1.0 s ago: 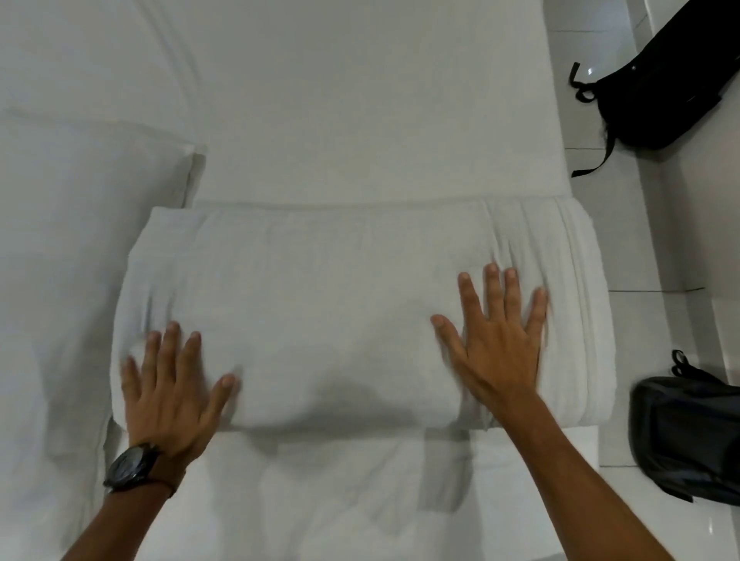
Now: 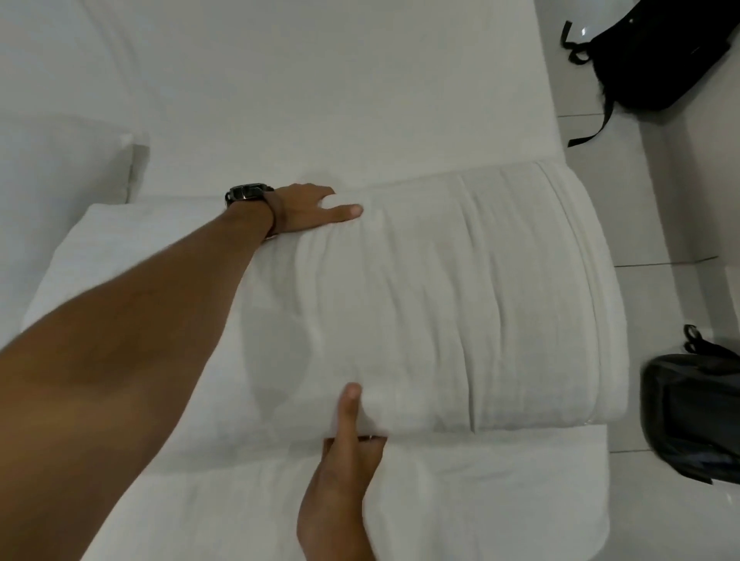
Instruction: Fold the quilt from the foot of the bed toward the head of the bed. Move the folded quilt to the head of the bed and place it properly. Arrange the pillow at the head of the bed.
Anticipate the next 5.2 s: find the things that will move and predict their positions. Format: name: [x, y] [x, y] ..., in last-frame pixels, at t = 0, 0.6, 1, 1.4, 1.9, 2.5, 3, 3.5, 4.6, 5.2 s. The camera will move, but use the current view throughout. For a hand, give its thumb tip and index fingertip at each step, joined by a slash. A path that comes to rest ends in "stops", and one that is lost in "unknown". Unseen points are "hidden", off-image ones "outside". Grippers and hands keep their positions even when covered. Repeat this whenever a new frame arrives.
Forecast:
folded white quilt: [341, 315] [307, 433] outside hidden hidden hidden outside outside outside outside
left hand: [361, 208]/[338, 216] [292, 346]/[292, 328] outside unknown

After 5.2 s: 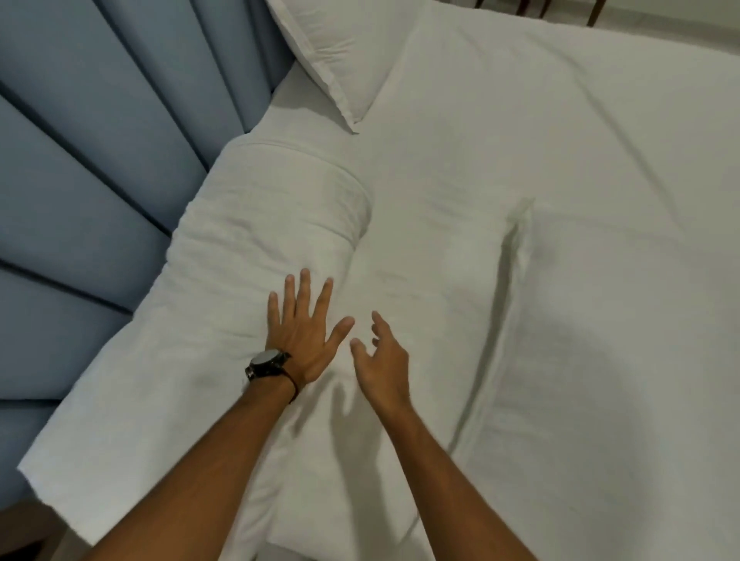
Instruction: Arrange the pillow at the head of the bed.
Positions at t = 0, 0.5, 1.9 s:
folded white quilt: [214, 341] [286, 345] [286, 345]
white pillow: [613, 399] [652, 441] [232, 235]
left hand: [353, 320]/[331, 281] [559, 382]/[502, 348] [248, 267]/[208, 218]
right hand: [367, 339]/[386, 315] [688, 416]/[722, 411] [230, 349]/[257, 301]

